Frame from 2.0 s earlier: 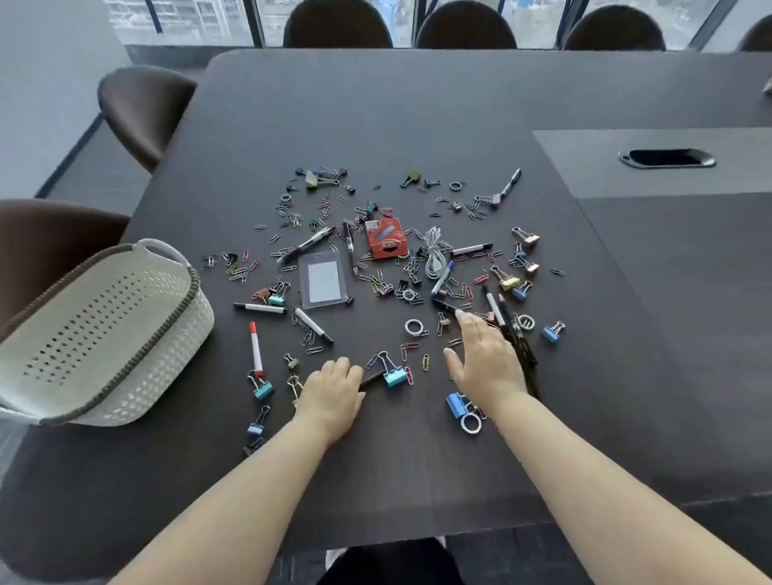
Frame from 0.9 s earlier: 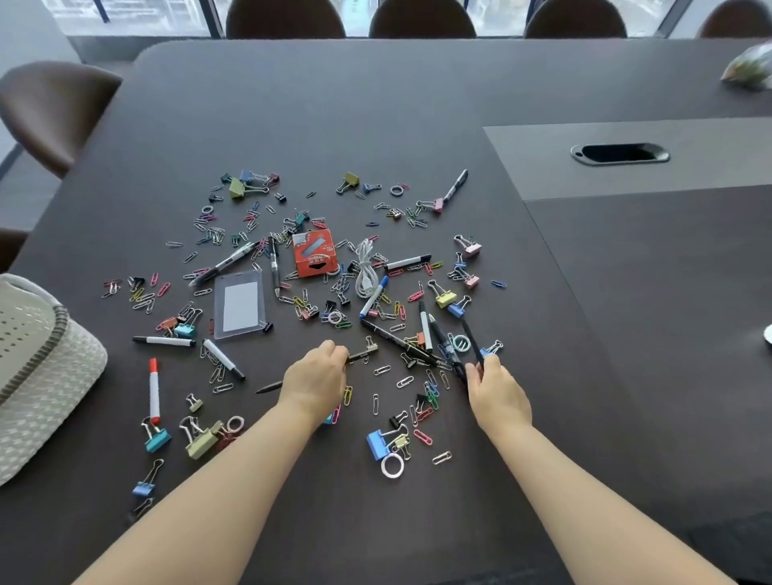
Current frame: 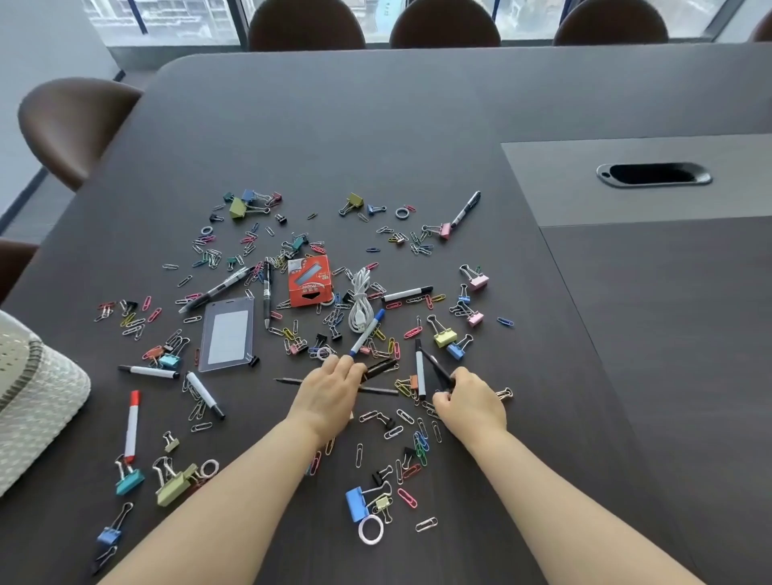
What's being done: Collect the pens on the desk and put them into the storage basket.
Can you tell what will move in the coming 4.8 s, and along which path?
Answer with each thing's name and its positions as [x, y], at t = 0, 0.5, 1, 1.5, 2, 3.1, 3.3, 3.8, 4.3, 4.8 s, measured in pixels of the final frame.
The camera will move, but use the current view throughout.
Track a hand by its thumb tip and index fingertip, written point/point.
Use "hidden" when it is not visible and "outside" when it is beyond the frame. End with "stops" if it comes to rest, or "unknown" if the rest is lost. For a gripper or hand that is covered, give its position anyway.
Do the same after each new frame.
bunch of black, white and red pens: [344, 386] [294, 368] [223, 363] [206, 377] [202, 375] [144, 391] [147, 369] [142, 347] [136, 338] [140, 336]
bunch of black and blue pens: [439, 369] [418, 346] [360, 325] [355, 336] [287, 347] [240, 339] [239, 332] [254, 317] [244, 269] [247, 276]
left hand: [352, 401]/[362, 367] [281, 386]/[276, 378] [220, 371]/[209, 369] [216, 386]/[192, 385] [209, 384]/[191, 386] [140, 401]/[130, 410] [145, 382]/[138, 389] [160, 354]/[133, 361] [151, 345]/[133, 358] [148, 346]/[140, 356]
right hand: [447, 388]/[451, 386] [423, 357]/[434, 362] [361, 335]/[379, 331] [365, 351]/[370, 358] [303, 365]/[303, 353] [260, 350]/[263, 356] [260, 342]/[259, 348] [261, 330]/[273, 328] [254, 285]/[268, 285] [257, 294]/[274, 296]

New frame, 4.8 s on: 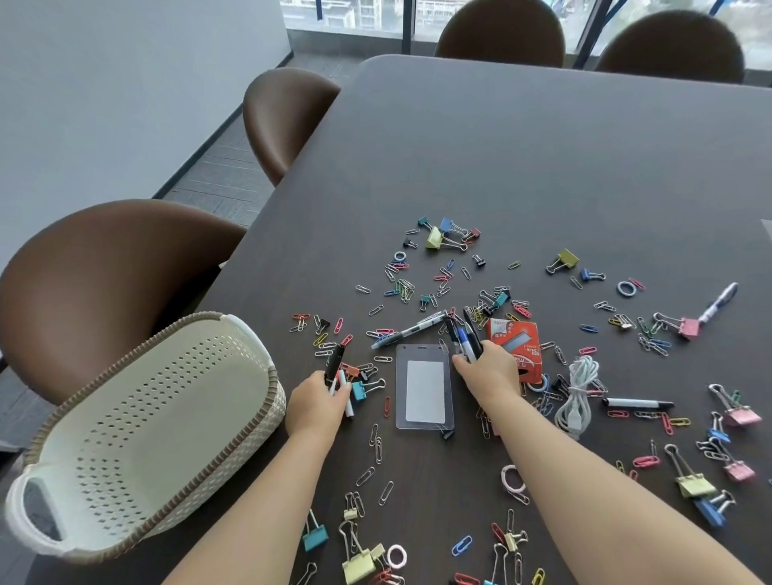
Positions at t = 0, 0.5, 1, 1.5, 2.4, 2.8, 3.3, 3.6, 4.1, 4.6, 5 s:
bunch of black, white and red pens: [335, 365] [387, 330] [429, 322] [433, 333] [545, 342] [563, 347] [622, 295] [616, 291] [525, 354] [201, 376] [197, 447]
bunch of black and blue pens: [466, 339] [483, 345] [504, 345] [541, 374] [616, 380] [646, 375] [729, 298] [712, 289] [631, 345] [363, 349] [308, 337]
left hand: [341, 379]/[329, 385] [385, 335]/[375, 334] [428, 334]/[416, 318] [430, 340]/[412, 338] [561, 358]/[546, 344] [578, 362]/[568, 363] [635, 304]/[625, 306] [630, 300]/[620, 304] [536, 371]/[533, 373] [184, 396]/[173, 379] [192, 435]/[190, 389]
right hand: [457, 352]/[471, 357] [475, 359]/[476, 360] [491, 347]/[494, 362] [531, 380]/[532, 399] [648, 402]/[634, 390] [663, 393]/[670, 396] [710, 304]/[723, 314] [707, 305]/[712, 309] [636, 376]/[638, 371] [336, 386]/[342, 394] [265, 377]/[267, 380]

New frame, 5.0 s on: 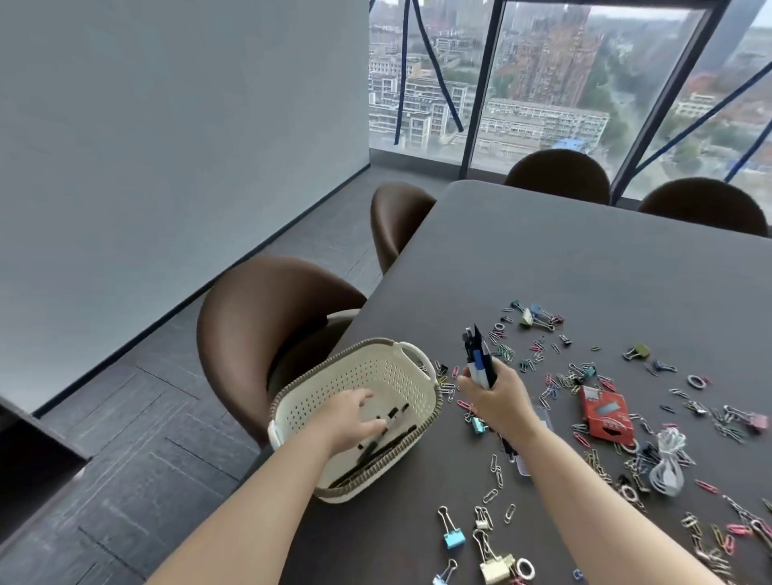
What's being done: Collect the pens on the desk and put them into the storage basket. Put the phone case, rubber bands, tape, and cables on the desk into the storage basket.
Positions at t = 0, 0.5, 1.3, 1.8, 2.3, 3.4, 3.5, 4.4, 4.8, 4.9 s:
bunch of black and blue pens: [479, 361] [340, 387] [355, 409] [355, 409] [355, 409] [355, 409] [355, 409] [355, 409] [355, 409] hidden
clear gray phone case: [531, 456] [531, 456] [531, 456] [531, 456] [531, 456] [530, 442] [531, 445] [531, 440] [464, 377] [407, 385]
left hand: [386, 419]/[374, 389] [276, 414]/[274, 392] [324, 395]/[329, 384] [495, 583]/[477, 529] outside/[555, 539] [554, 494]/[540, 468] [556, 495]/[542, 469] [532, 458]/[527, 433] [468, 393]/[470, 373] [411, 389]/[408, 360]
right hand: [460, 379]/[464, 381] [340, 402]/[342, 392] [406, 404]/[404, 404] [587, 567]/[587, 567] outside [586, 509]/[608, 497] [586, 511]/[610, 500] [611, 488]/[623, 496] [562, 401]/[567, 411] [531, 380]/[535, 388]

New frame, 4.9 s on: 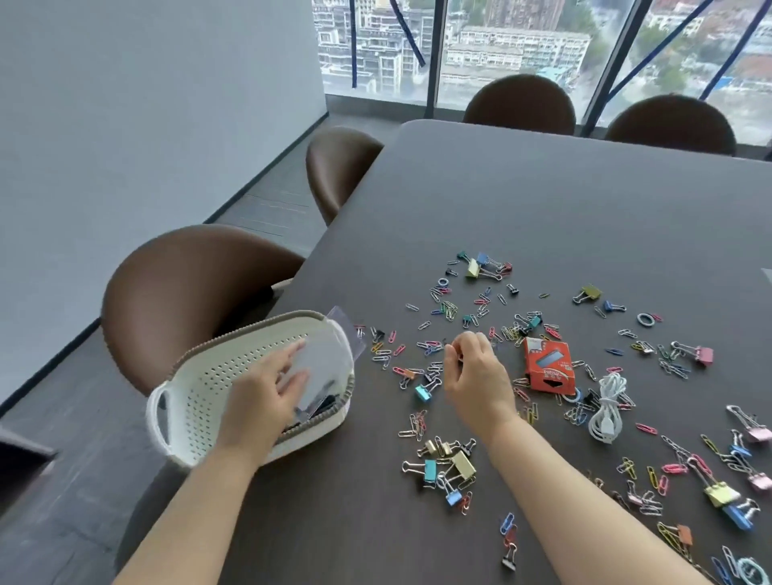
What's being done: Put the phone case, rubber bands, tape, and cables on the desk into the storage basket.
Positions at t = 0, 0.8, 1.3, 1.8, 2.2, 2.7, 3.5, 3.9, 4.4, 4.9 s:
clear gray phone case: [323, 362] [264, 404] [264, 404] [264, 404] [264, 404] [264, 404] hidden hidden hidden hidden
small red box: [550, 365] [550, 365] [550, 365] [550, 365] [553, 365] [552, 373] [272, 376] [257, 416] stops
coiled white cable: [608, 406] [608, 406] [608, 406] [608, 406] [611, 392] [605, 399] [433, 340] [387, 328] [260, 376] [278, 389]
left hand: [308, 372]/[305, 340] [179, 400]/[176, 377] [213, 384]/[208, 360] [454, 392]/[454, 372] [546, 383]/[544, 342] [550, 390]/[541, 342] [282, 404]/[268, 344] [252, 439]/[255, 379] [191, 402]/[192, 389] [233, 398]/[240, 388]
right hand: [449, 346]/[456, 353] [220, 369]/[239, 367] [287, 353]/[285, 354] [545, 408]/[542, 399] [603, 406]/[613, 398] [609, 411]/[625, 390] [438, 366]/[438, 343] [380, 350]/[385, 329] [267, 382]/[259, 369] [328, 384]/[331, 383]

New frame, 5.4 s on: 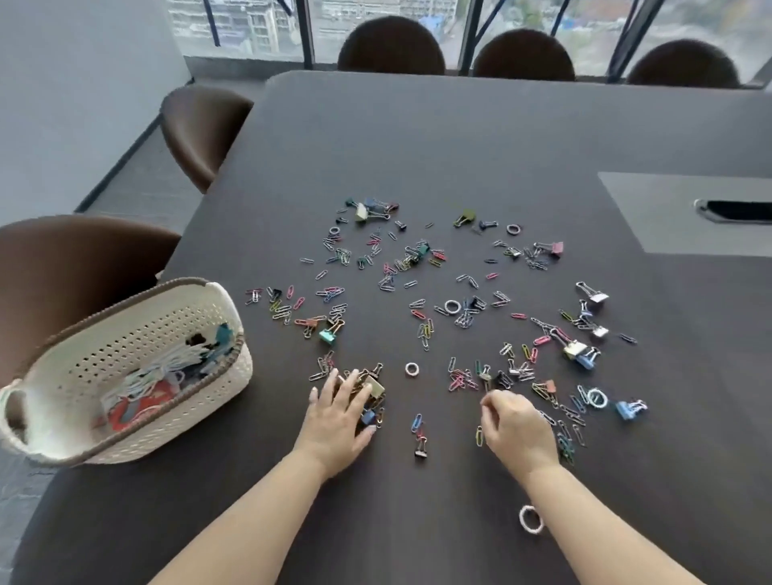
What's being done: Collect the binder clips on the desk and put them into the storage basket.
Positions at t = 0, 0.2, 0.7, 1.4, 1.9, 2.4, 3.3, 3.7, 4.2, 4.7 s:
handful of yellow and teal binder clips: [368, 396] [391, 389] [443, 400] [479, 369] [478, 348] [477, 356] [222, 305] [121, 372] [158, 390] [158, 390]
handful of blue and yellow binder clips: [581, 353] [581, 353] [581, 353] [581, 353] [564, 349] [552, 363] [336, 285] [192, 302] [170, 334] hidden
left hand: [369, 427]/[359, 400] [401, 425]/[386, 389] [461, 442]/[443, 394] [513, 399]/[505, 342] [509, 362]/[489, 334] [504, 359]/[486, 344] [245, 293]/[227, 295] [109, 348]/[135, 341] [64, 371]/[75, 381] [258, 338]/[251, 349]
right hand: [488, 414]/[487, 414] [533, 439]/[536, 431] [516, 458]/[542, 418] [545, 395]/[597, 362] [533, 357]/[545, 338] [540, 357]/[548, 358] [325, 283]/[337, 284] [172, 296]/[182, 295] [127, 337]/[157, 328] [351, 327]/[363, 342]

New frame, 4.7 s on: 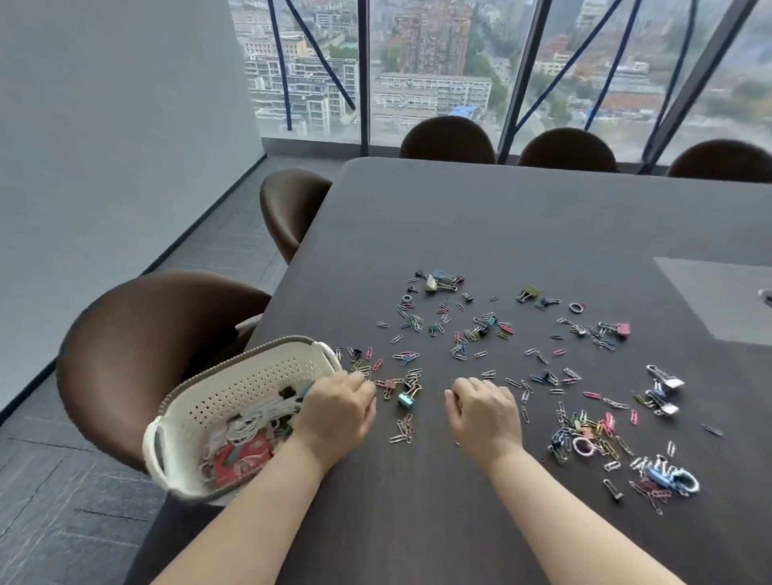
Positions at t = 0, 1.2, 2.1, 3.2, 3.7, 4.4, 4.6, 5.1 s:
handful of clips with a pink ring: [584, 444] [585, 439] [566, 418] [372, 369] [232, 470] [232, 470] hidden hidden
handful of mixed colored clips: [669, 479] [676, 434] [635, 422] [455, 366] [318, 360] [308, 383] [306, 394] [306, 394]
left hand: [372, 399]/[363, 408] [603, 454]/[586, 395] [583, 418]/[559, 416] [394, 369]/[362, 374] [262, 420]/[251, 387] [214, 428]/[214, 425] [275, 399]/[274, 405] [428, 428]/[405, 385]
right hand: [449, 395]/[458, 411] [618, 436]/[657, 394] [619, 415]/[632, 420] [448, 357]/[453, 359] [291, 350]/[297, 354] [278, 366]/[289, 377] [356, 361]/[354, 343] [483, 418]/[490, 383]

